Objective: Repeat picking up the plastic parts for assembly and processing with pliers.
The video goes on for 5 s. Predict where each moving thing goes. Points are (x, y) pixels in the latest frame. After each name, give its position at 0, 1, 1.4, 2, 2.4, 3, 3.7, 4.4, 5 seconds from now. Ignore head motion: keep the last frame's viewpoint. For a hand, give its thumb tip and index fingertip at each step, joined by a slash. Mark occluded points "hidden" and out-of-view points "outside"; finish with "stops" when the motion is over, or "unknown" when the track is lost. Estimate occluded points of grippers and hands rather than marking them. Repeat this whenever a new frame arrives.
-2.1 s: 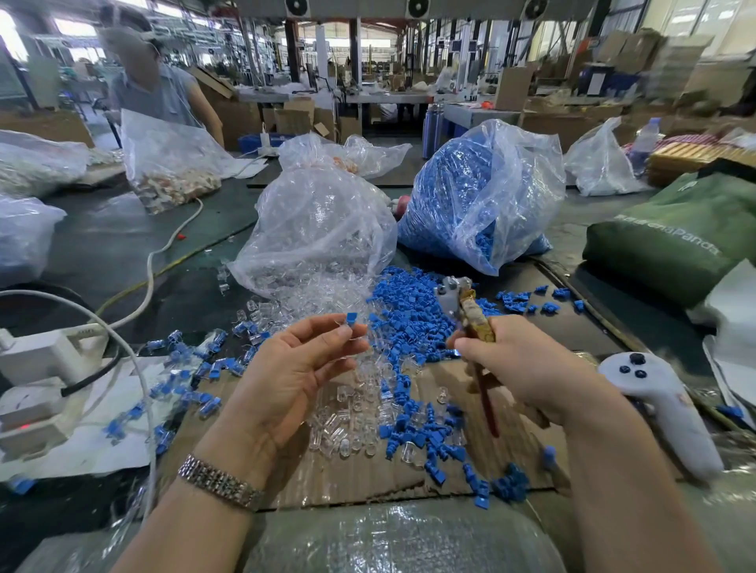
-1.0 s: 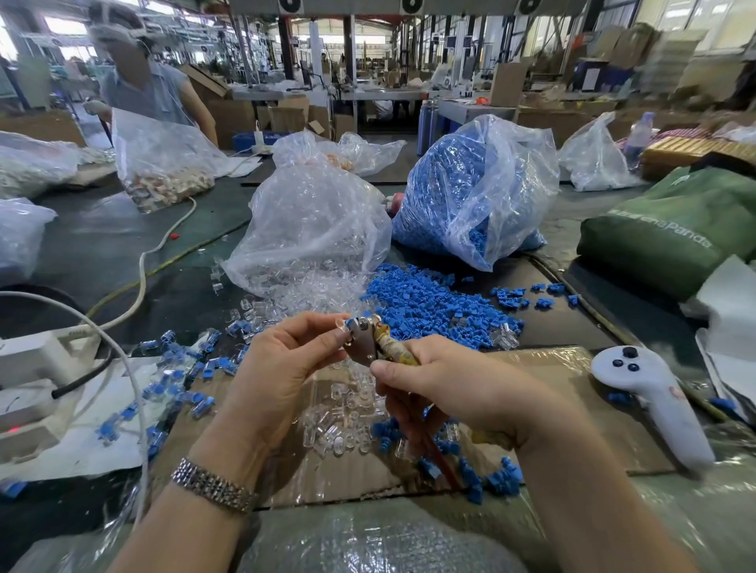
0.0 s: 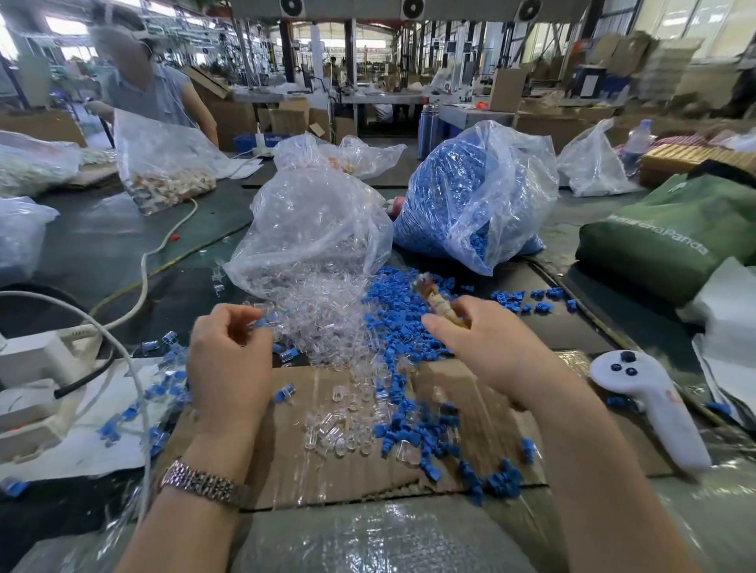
red-handled pliers: (449, 314) (534, 375) (534, 375) (534, 375) (534, 375) (534, 375) (534, 375) (455, 335) (466, 321)
small blue and clear plastic part: hidden hidden hidden (384, 353) (375, 335) (360, 349) (371, 355) (367, 346) (337, 315)
left hand: (261, 329)/(263, 316) (354, 378)/(356, 375) (349, 368)/(352, 359) (350, 358)/(356, 338) (342, 339)/(353, 332) (354, 342)/(367, 348) (369, 365)/(376, 350) (362, 360)/(368, 343) (332, 334)/(337, 319)
right hand: (421, 318)/(442, 338) (401, 374)/(396, 374) (388, 378)/(384, 374) (393, 350)/(390, 346) (384, 331)/(384, 320) (375, 347)/(366, 341) (378, 355)/(376, 354) (418, 342)/(431, 317) (438, 329)/(450, 354)

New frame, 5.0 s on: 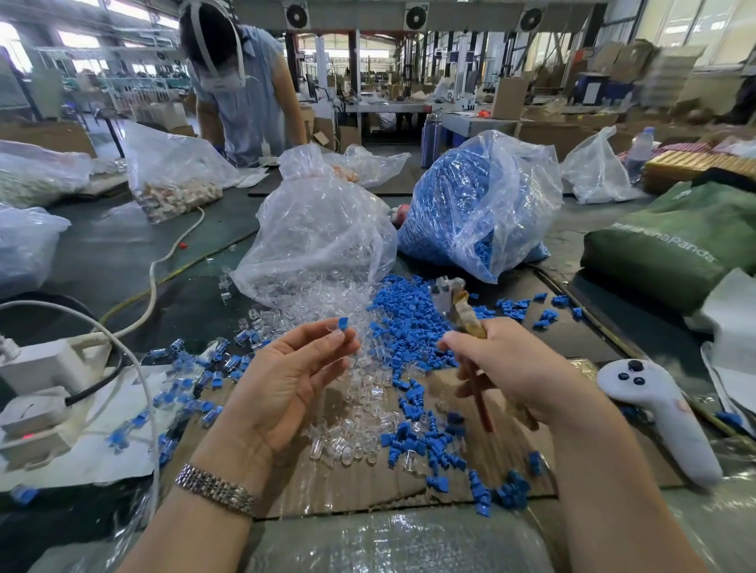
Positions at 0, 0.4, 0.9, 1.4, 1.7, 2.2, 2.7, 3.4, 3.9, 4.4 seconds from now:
red-handled pliers: (471, 331) (394, 363) (394, 363) (444, 327) (470, 349) (505, 375) (544, 404) (544, 404) (544, 404) (461, 356)
small blue and clear plastic part: (343, 324) (343, 321) (348, 330) (271, 333) hidden hidden hidden hidden hidden hidden
left hand: (338, 343)/(343, 328) (340, 340)/(341, 322) (345, 344)/(353, 328) (273, 339)/(279, 324) (340, 373)/(338, 375) (356, 385)/(352, 382) (354, 376)/(352, 365) (360, 353)/(370, 345) (366, 366)/(374, 351) (352, 356)/(359, 343)
right hand: (442, 338)/(455, 363) (372, 373)/(378, 397) (364, 367)/(378, 402) (411, 333)/(433, 356) (460, 360)/(483, 371) (419, 362)/(432, 356) (413, 358)/(417, 359) (383, 350)/(378, 344) (382, 344)/(389, 331) (454, 368)/(472, 379)

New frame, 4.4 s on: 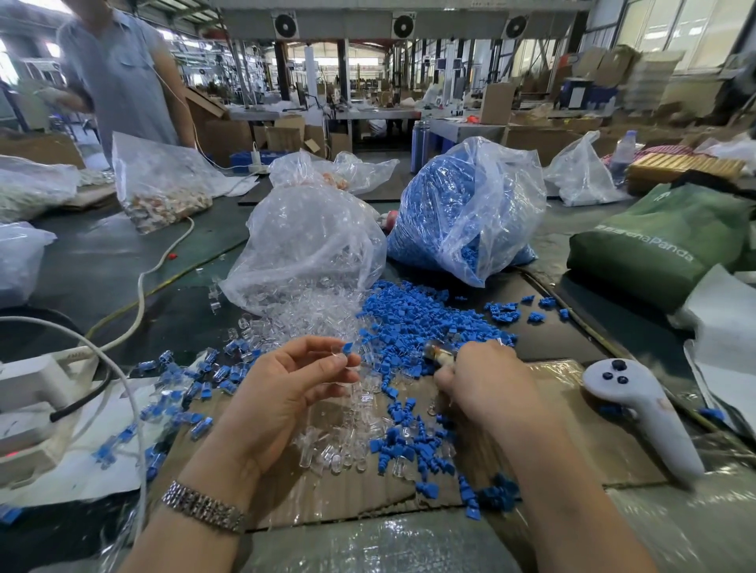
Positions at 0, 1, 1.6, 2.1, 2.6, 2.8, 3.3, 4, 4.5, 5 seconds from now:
red-handled pliers: (446, 360) (379, 379) (363, 370) (439, 352) (509, 396) (509, 396) (509, 396) (509, 396) (468, 372) (446, 359)
small blue and clear plastic part: hidden hidden hidden hidden hidden hidden hidden (361, 358) (358, 359) (341, 342)
left hand: (340, 363)/(347, 350) (341, 359)/(344, 341) (339, 355)/(344, 339) (294, 363)/(303, 355) (353, 388)/(354, 379) (356, 386)/(354, 378) (342, 376)/(345, 367) (349, 371)/(358, 355) (351, 373)/(359, 358) (334, 359)/(343, 345)
right hand: (442, 372)/(460, 382) (369, 396)/(374, 413) (350, 369)/(368, 411) (433, 361)/(463, 370) (397, 364)/(413, 356) (381, 377)/(389, 379) (384, 364)/(390, 365) (372, 357)/(362, 351) (386, 342)/(385, 316) (442, 377)/(468, 389)

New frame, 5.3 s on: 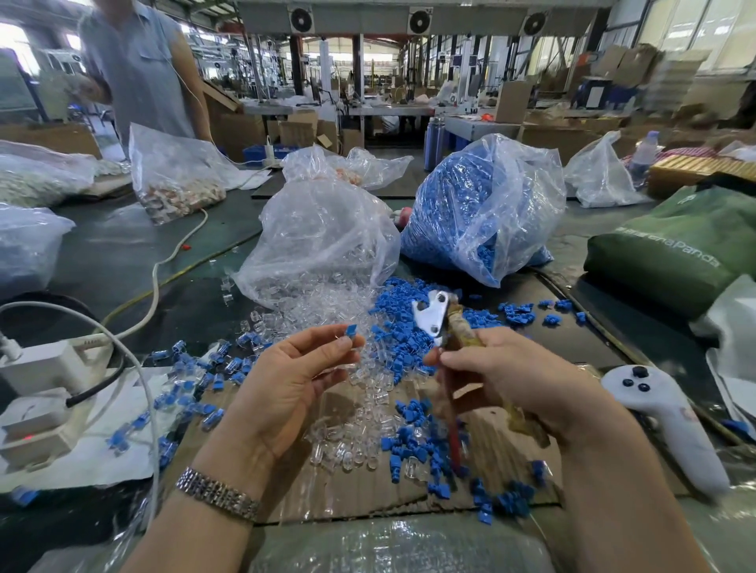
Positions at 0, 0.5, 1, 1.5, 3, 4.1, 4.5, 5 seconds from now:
red-handled pliers: (457, 348) (398, 374) (397, 371) (462, 339) (548, 405) stops
small blue and clear plastic part: (351, 331) (354, 333) (354, 338) (273, 348) hidden hidden hidden hidden
small blue and clear plastic part: hidden hidden hidden hidden hidden (382, 378) (383, 363) (378, 360)
left hand: (344, 346)/(352, 333) (349, 349)/(354, 329) (354, 350)/(358, 330) (282, 348)/(287, 342) (379, 403)/(381, 396) (372, 379)/(380, 369) (379, 376)/(387, 363) (376, 372)/(380, 356)
right hand: (438, 358)/(431, 372) (381, 391)/(386, 410) (369, 376)/(390, 409) (447, 348)/(472, 363) (425, 382)/(419, 377) (391, 376)/(385, 374) (393, 363)/(389, 356) (387, 364)/(382, 358)

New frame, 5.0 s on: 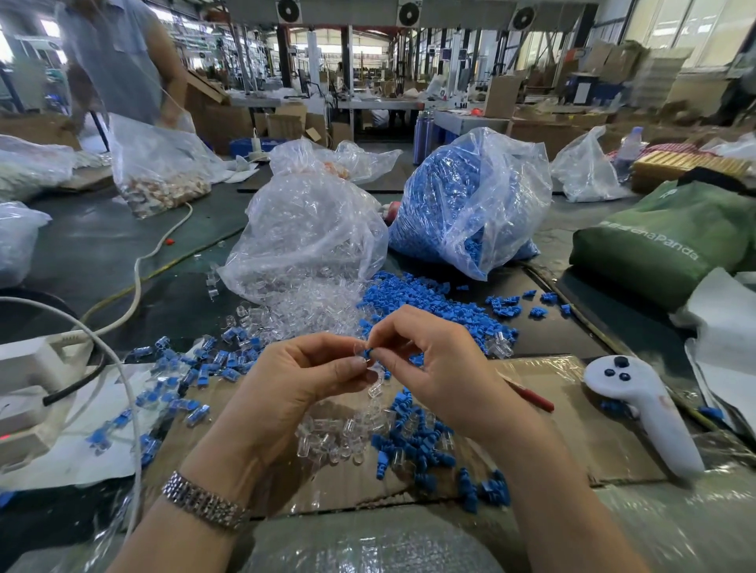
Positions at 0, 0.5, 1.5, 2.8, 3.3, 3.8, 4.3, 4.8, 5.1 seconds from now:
red-handled pliers: (526, 393) (461, 358) (382, 364) (452, 361) (532, 397) (532, 397) (532, 397) (532, 397) (489, 378)
small blue and clear plastic part: (365, 353) (361, 346) (340, 324) hidden hidden hidden hidden hidden hidden
left hand: (362, 365)/(367, 349) (356, 361)/(362, 346) (334, 343)/(337, 327) (334, 362)/(348, 354) (387, 383)/(372, 384) (372, 377)/(368, 374) (369, 372)/(368, 353) (366, 370)/(372, 353) (363, 366)/(370, 351)
right hand: (374, 357)/(368, 352) (434, 354)/(457, 332) (366, 380)/(375, 400) (448, 372)/(472, 374) (390, 381)/(401, 385) (397, 350)/(400, 358) (379, 349)/(378, 351) (379, 357)/(378, 357) (382, 354)/(381, 341)

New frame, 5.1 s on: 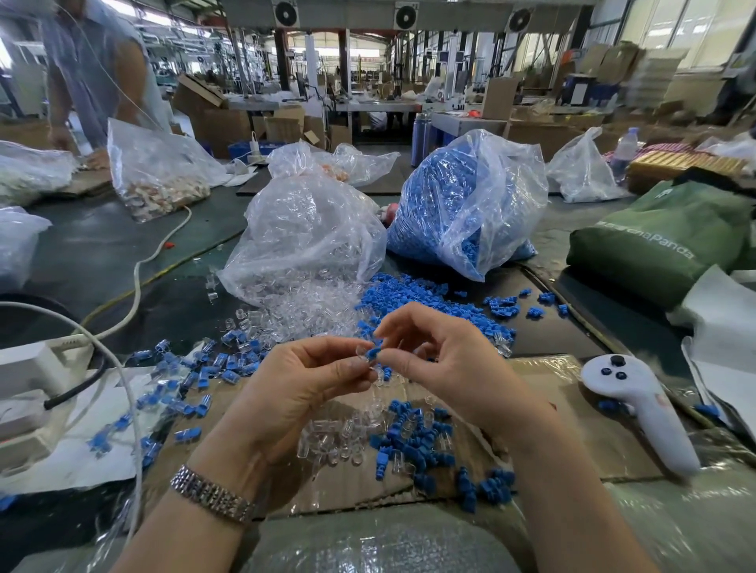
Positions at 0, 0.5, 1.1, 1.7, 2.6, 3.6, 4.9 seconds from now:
red-handled pliers: (484, 378) (455, 365) (386, 372) (384, 366) (455, 351) (533, 397) (533, 397)
small blue and clear plastic part: (371, 353) (356, 340) (343, 326) (346, 337) hidden hidden hidden
left hand: (361, 367)/(368, 352) (349, 354)/(355, 338) (337, 341)/(340, 325) (347, 349)/(351, 332) (260, 358)/(262, 347) (349, 378)/(347, 365) (354, 365)/(355, 349)
right hand: (380, 355)/(379, 342) (450, 379)/(475, 384) (376, 391)/(378, 408) (357, 370)/(375, 407) (451, 363)/(473, 346) (412, 374)/(423, 369) (370, 341)/(367, 340)

